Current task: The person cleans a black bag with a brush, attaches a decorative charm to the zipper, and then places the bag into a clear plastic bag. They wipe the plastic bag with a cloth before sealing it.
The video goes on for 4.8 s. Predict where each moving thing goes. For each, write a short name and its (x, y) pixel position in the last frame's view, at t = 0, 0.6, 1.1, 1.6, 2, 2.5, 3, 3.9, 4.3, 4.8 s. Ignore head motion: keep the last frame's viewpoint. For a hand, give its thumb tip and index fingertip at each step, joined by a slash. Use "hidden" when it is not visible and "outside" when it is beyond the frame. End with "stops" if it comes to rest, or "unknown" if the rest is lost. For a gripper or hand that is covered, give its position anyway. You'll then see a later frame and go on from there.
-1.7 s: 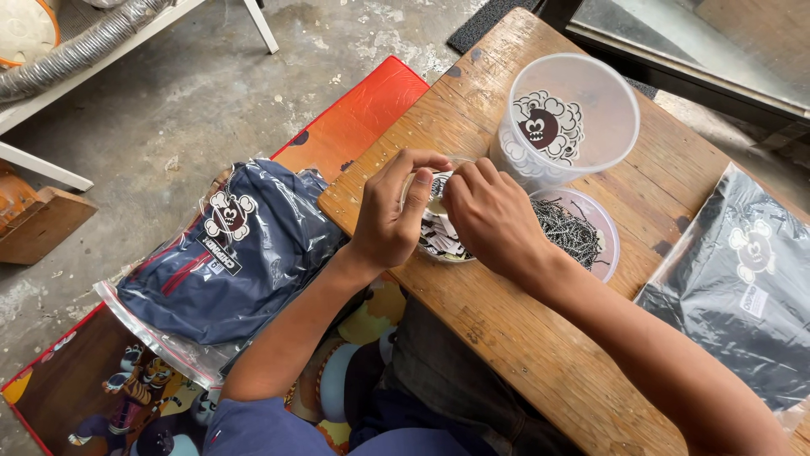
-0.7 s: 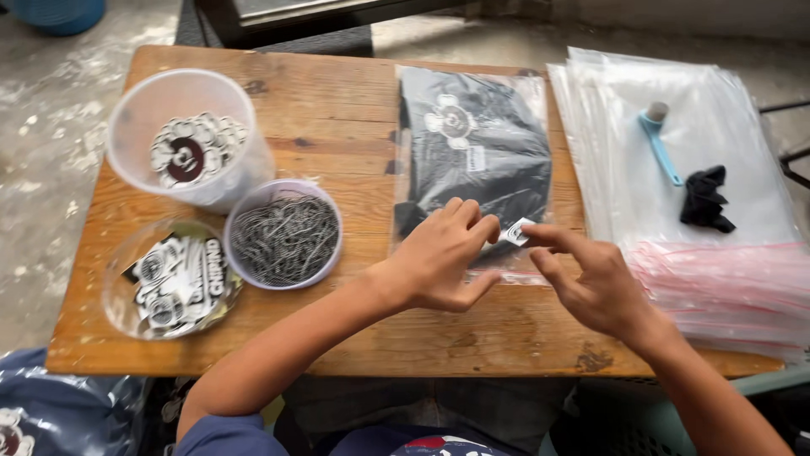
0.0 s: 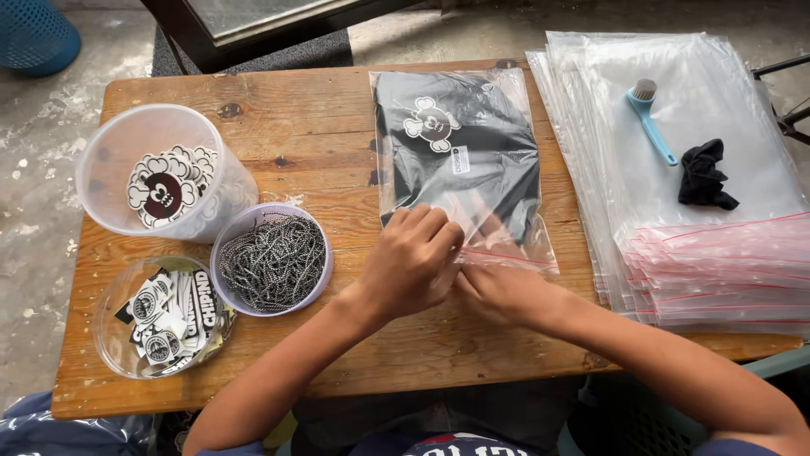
small white logo sticker: (479, 206) (454, 182) stops
left hand: (453, 255)/(454, 247) (443, 269)/(446, 248) (447, 264)/(445, 246) (447, 266)/(444, 248) (451, 266)/(444, 251) (447, 267)/(442, 253) (449, 269)/(441, 253) (450, 272)/(444, 256) (454, 277)/(447, 265) (456, 280)/(450, 263)
right hand: (435, 275)/(436, 244) (491, 326)/(478, 305) (562, 252)/(568, 266) (556, 256)/(563, 267) (555, 257)/(559, 265) (544, 261)/(548, 270) (538, 259)/(547, 277) (517, 266)/(517, 268) (515, 268)/(518, 276) (501, 276)/(505, 279)

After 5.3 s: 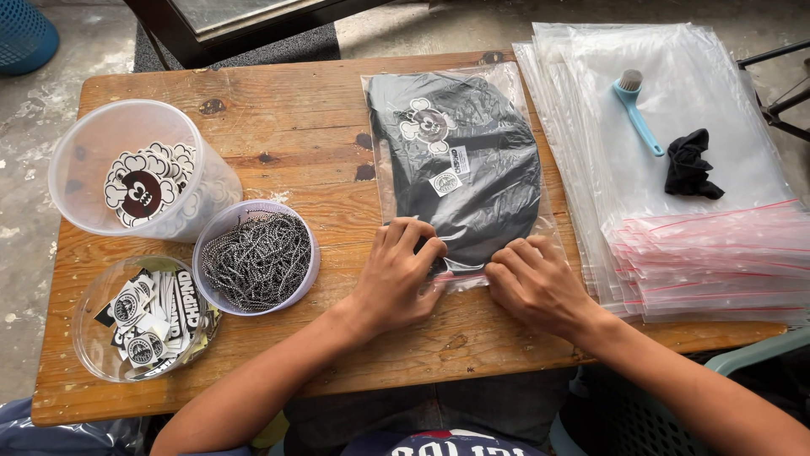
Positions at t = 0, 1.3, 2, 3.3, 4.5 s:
left hand: (444, 277)/(440, 257) (439, 278)/(439, 259) (438, 279)/(440, 258) (397, 292)/(440, 249) (400, 296)/(440, 249)
right hand: (487, 273)/(491, 271) (468, 275)/(475, 274) (466, 273)/(469, 273) (470, 277)/(466, 280) (450, 275)/(453, 280)

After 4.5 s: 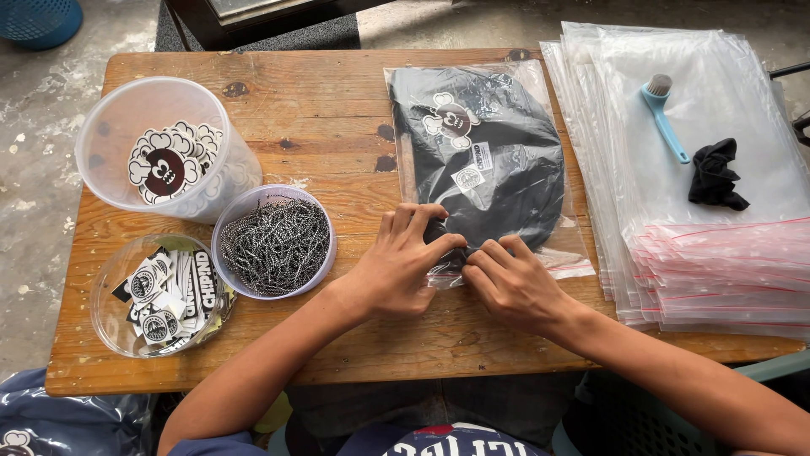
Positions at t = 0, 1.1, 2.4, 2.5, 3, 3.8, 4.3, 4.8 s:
left hand: (416, 288)/(460, 243) (419, 290)/(462, 242) (419, 291)/(463, 242) (420, 292)/(463, 243) (419, 292)/(462, 242) (422, 298)/(464, 243) (423, 275)/(469, 242) (420, 268)/(462, 235)
right hand: (470, 269)/(472, 274) (458, 271)/(469, 274) (458, 273)/(469, 277) (459, 273)/(465, 276) (454, 274)/(463, 272) (450, 273)/(459, 273) (448, 274)/(454, 272) (442, 277)/(448, 275)

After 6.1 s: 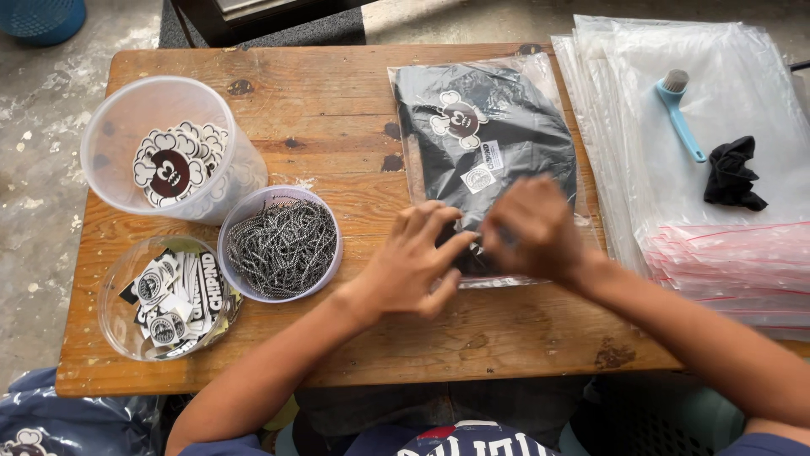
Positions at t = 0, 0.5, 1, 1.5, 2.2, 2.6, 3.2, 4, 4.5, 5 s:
clear zip bag with black fabric item inside: (487, 168) (486, 187) (527, 199) (531, 221) (476, 234) (479, 230) (482, 231) (489, 238) stops
left hand: (452, 276)/(472, 236) (480, 309)/(450, 275) (480, 245)/(497, 215) (537, 257)/(546, 218) (489, 204)/(504, 156) (480, 213)/(493, 161) (477, 220)/(488, 167) (497, 171)/(520, 153) (496, 177)/(516, 158) (498, 188)/(517, 157)
right hand: (486, 223)/(495, 224) (474, 103)/(471, 66) (623, 117)/(649, 121) (601, 159)/(605, 151) (475, 261)/(499, 187) (466, 270)/(500, 193) (460, 274)/(494, 198) (459, 271)/(493, 201) (464, 280)/(477, 218) (469, 329)/(456, 275)

